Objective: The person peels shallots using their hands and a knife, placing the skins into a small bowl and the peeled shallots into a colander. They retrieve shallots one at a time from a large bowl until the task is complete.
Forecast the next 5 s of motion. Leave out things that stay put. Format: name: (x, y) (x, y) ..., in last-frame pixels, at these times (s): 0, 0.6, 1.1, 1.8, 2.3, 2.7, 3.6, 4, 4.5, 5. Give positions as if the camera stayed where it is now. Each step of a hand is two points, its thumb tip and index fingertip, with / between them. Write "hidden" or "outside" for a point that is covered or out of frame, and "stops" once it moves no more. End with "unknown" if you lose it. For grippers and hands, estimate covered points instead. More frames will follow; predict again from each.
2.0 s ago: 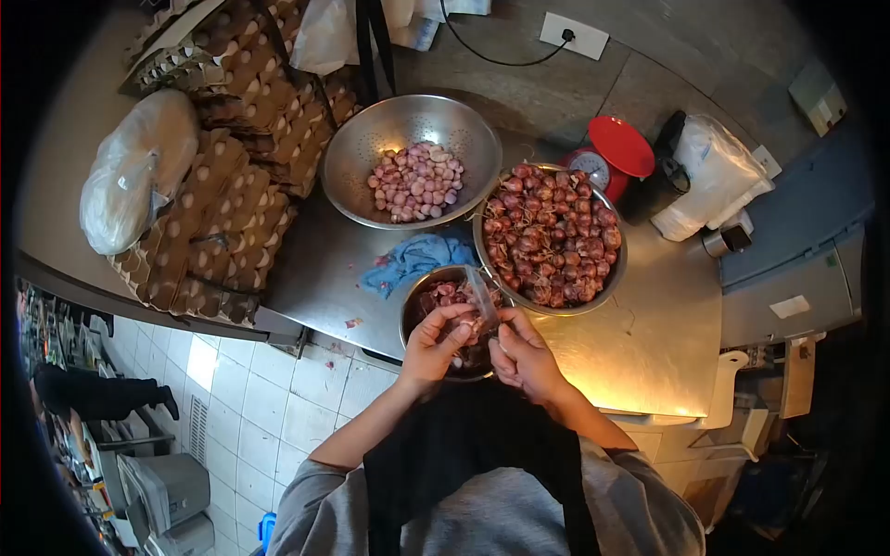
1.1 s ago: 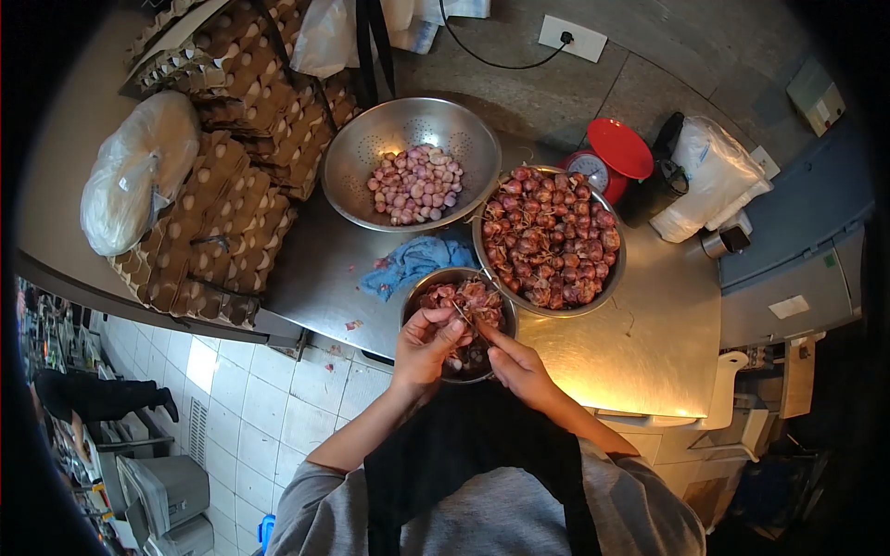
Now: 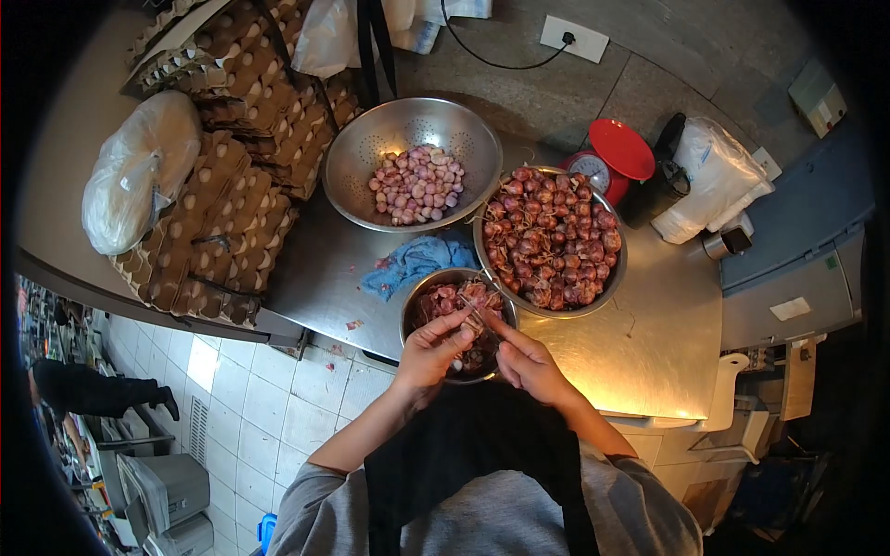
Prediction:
left hand: (468, 334)/(470, 312) (477, 341)/(472, 317) (473, 336)/(469, 317) (476, 338)/(469, 313) (473, 340)/(460, 306) (466, 328)/(454, 314) (465, 340)/(459, 327) (469, 337)/(462, 324) (469, 338)/(463, 315) (469, 338)/(455, 320)

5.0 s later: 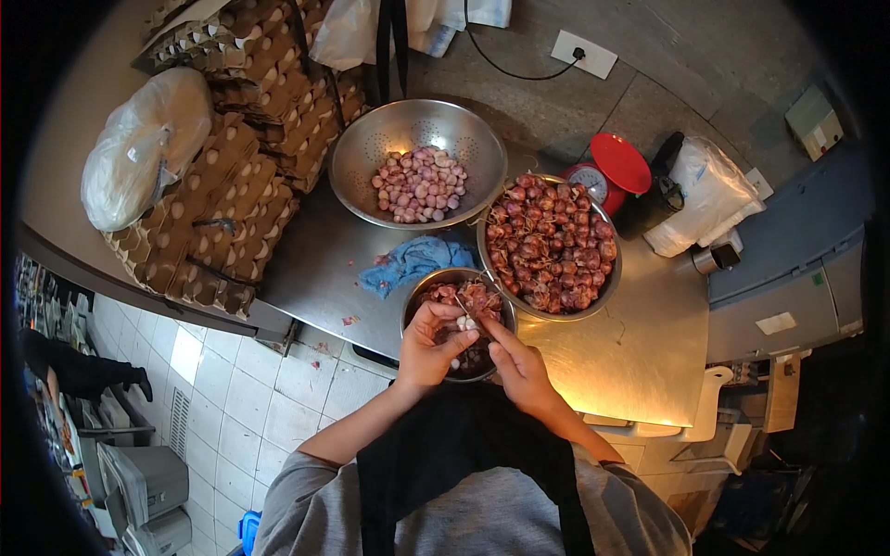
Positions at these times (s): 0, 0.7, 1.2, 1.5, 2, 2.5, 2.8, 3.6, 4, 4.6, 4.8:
small paring knife: (471, 318) (480, 316) (504, 306) (483, 316) (508, 306) (471, 324) (474, 322) (474, 323) (497, 309) (478, 318) (476, 323)
left hand: (473, 335)/(460, 316) (468, 330)/(470, 311) (459, 320)/(472, 305) (467, 327)/(470, 306) (458, 319)/(471, 304) (460, 322)/(469, 308) (460, 325)/(468, 315) stops
right hand: (493, 349)/(490, 317) (494, 344)/(486, 315) (511, 336)/(508, 303) (495, 347)/(490, 318) (512, 329)/(510, 300) (493, 350)/(492, 313) (494, 350)/(490, 318) (492, 350)/(488, 320) (505, 332)/(496, 310) (499, 351)/(489, 322) (499, 353)/(493, 321)

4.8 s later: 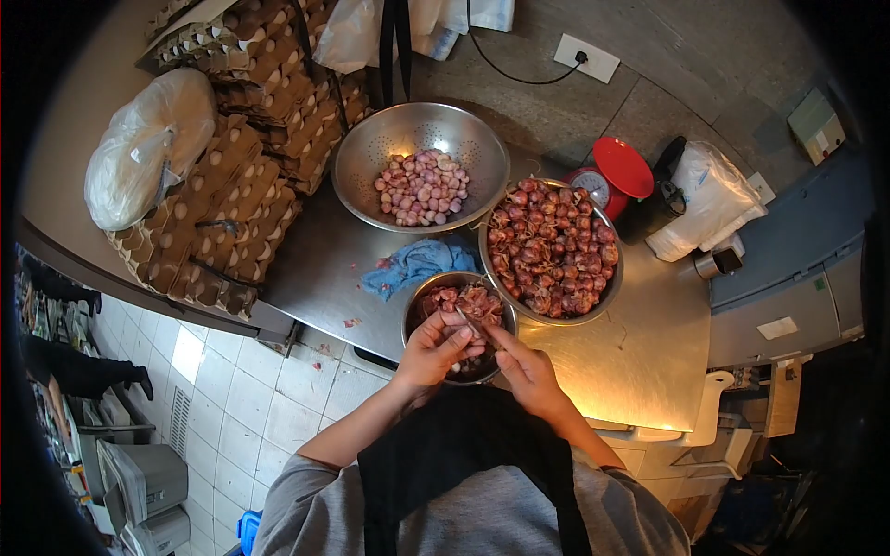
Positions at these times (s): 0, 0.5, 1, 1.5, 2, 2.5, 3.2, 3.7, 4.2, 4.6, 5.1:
small paring knife: (477, 327) (484, 324) (488, 326) (489, 322) (474, 333) (496, 312) (493, 323) (495, 323) (508, 314) (491, 312) (489, 311)
shallot: (471, 332) (476, 329) (476, 330) (475, 325) (463, 332) (475, 327) (475, 326) (472, 327) (455, 294) (479, 319) (480, 321)
left hand: (465, 331)/(468, 323) (465, 331)/(471, 320) (466, 326)/(473, 312) (474, 332)/(473, 323) (477, 339)/(471, 329) (472, 335)/(475, 327) (468, 328)/(474, 322) (468, 324)/(479, 319) (446, 293)/(451, 287) (474, 320)/(480, 310) (475, 322)/(480, 314)
right hand: (499, 357)/(494, 325) (503, 354)/(495, 328) (504, 352)/(491, 329) (503, 349)/(496, 325) (498, 359)/(492, 326) (511, 337)/(501, 314) (510, 344)/(492, 324) (515, 338)/(489, 326) (523, 333)/(508, 312) (499, 334)/(493, 304) (500, 336)/(492, 311)

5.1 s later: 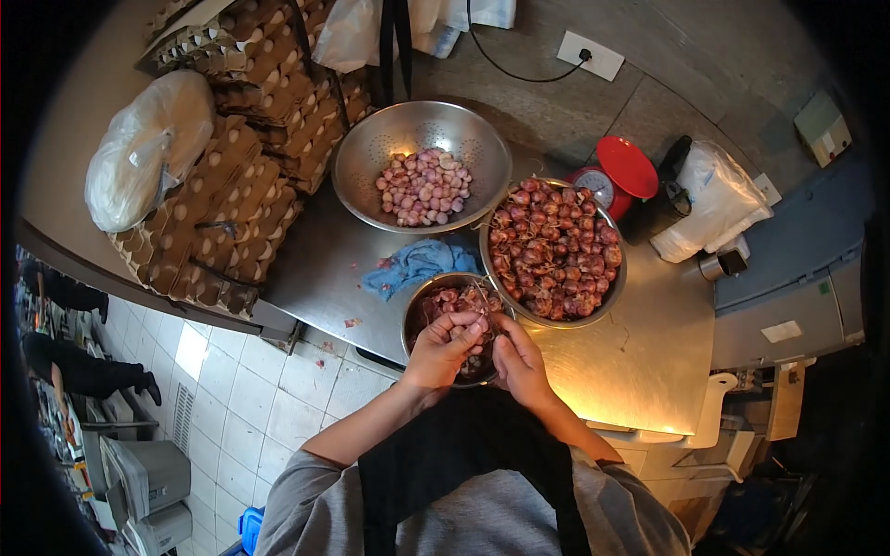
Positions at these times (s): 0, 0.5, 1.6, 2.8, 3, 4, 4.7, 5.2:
small paring knife: (488, 314) (495, 315) (497, 320) (474, 339) (475, 341) (504, 327) (508, 306) (475, 321)
shallot: (478, 324) (480, 323) (460, 317) (468, 330) (468, 332) (479, 328) (471, 323) (468, 322)
left hand: (474, 325)/(479, 317) (474, 327)/(480, 317) (456, 320)/(462, 303) (479, 347)/(461, 325) (478, 350)/(457, 330) (475, 338)/(477, 313) (469, 331)/(471, 313) (469, 330)/(465, 310)
right hand: (498, 340)/(491, 314) (503, 335)/(496, 312) (507, 344)/(498, 310) (499, 364)/(487, 333) (500, 365)/(489, 333) (523, 344)/(494, 329) (522, 332)/(509, 310) (496, 351)/(492, 321)

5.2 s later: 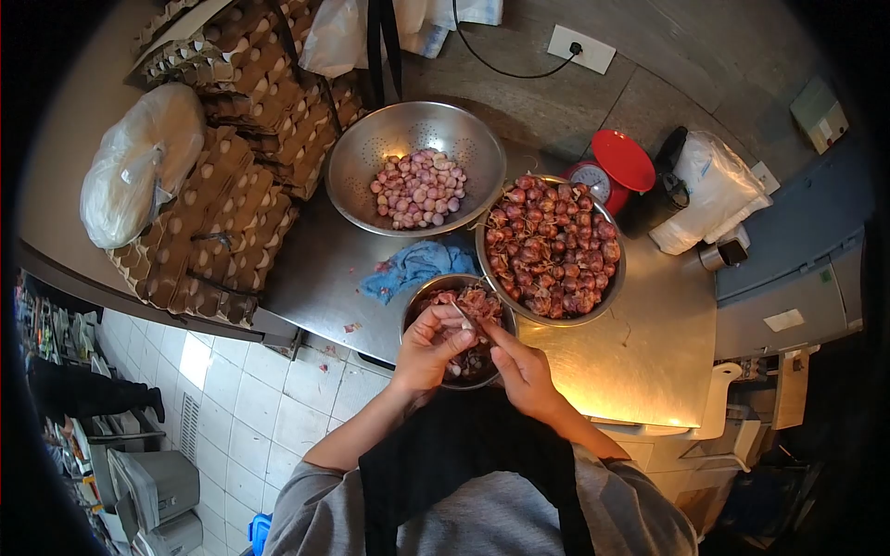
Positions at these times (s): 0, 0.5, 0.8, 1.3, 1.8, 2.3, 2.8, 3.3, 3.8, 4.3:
small paring knife: (473, 324) (478, 322) (513, 323) (526, 322) (539, 321) (522, 319) (571, 346) (471, 329) (454, 346) (459, 323)
shallot: (466, 325) (422, 179) hidden hidden hidden hidden hidden hidden hidden hidden
shallot: hidden hidden hidden (544, 196) (513, 265) (506, 265) (542, 213) (455, 313) (437, 337) (458, 341)
left hand: (466, 334)/(462, 313) (444, 188)/(434, 168) (529, 209)/(532, 200) (541, 221)/(545, 202) (501, 267)/(509, 253) (517, 266)/(520, 253) (547, 225)/(547, 204) (453, 319)/(450, 293) (444, 348)/(428, 327) (464, 356)/(450, 335)
right hand: (495, 353)/(490, 323) (497, 355)/(484, 333) (529, 347)/(508, 359) unknown

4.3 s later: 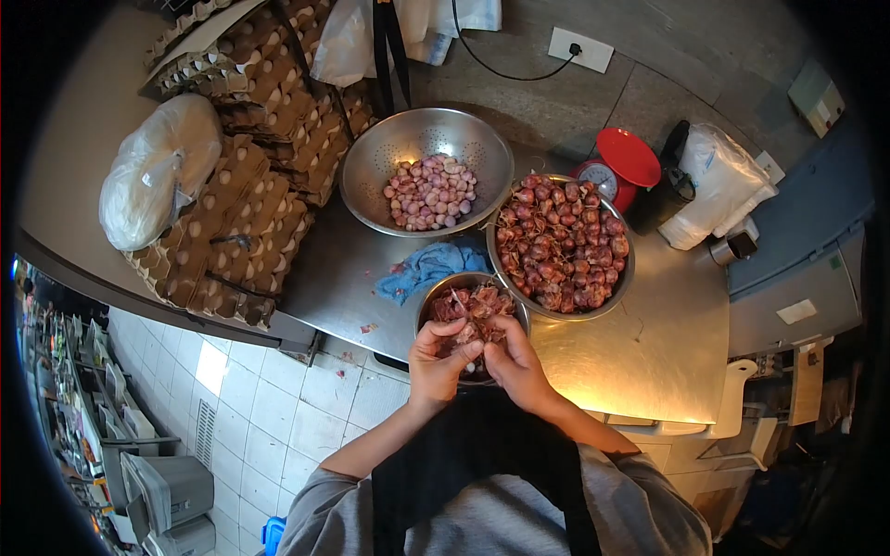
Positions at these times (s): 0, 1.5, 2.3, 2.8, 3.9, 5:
small paring knife: (470, 316) (488, 317) (475, 312) (481, 308) (472, 320) (484, 311)
shallot: (470, 334) (469, 315) (481, 329) (475, 324) (463, 323) (470, 317)
left hand: (476, 348)/(462, 327) (461, 321)/(462, 301) (482, 340)/(471, 320) (483, 334)/(465, 296) (465, 329)/(461, 316) (456, 321)/(459, 308)
right hand: (488, 345)/(484, 323) (507, 348)/(495, 316) (495, 341)/(492, 324) (498, 335)/(494, 326) (495, 352)/(488, 321) (504, 347)/(491, 319)

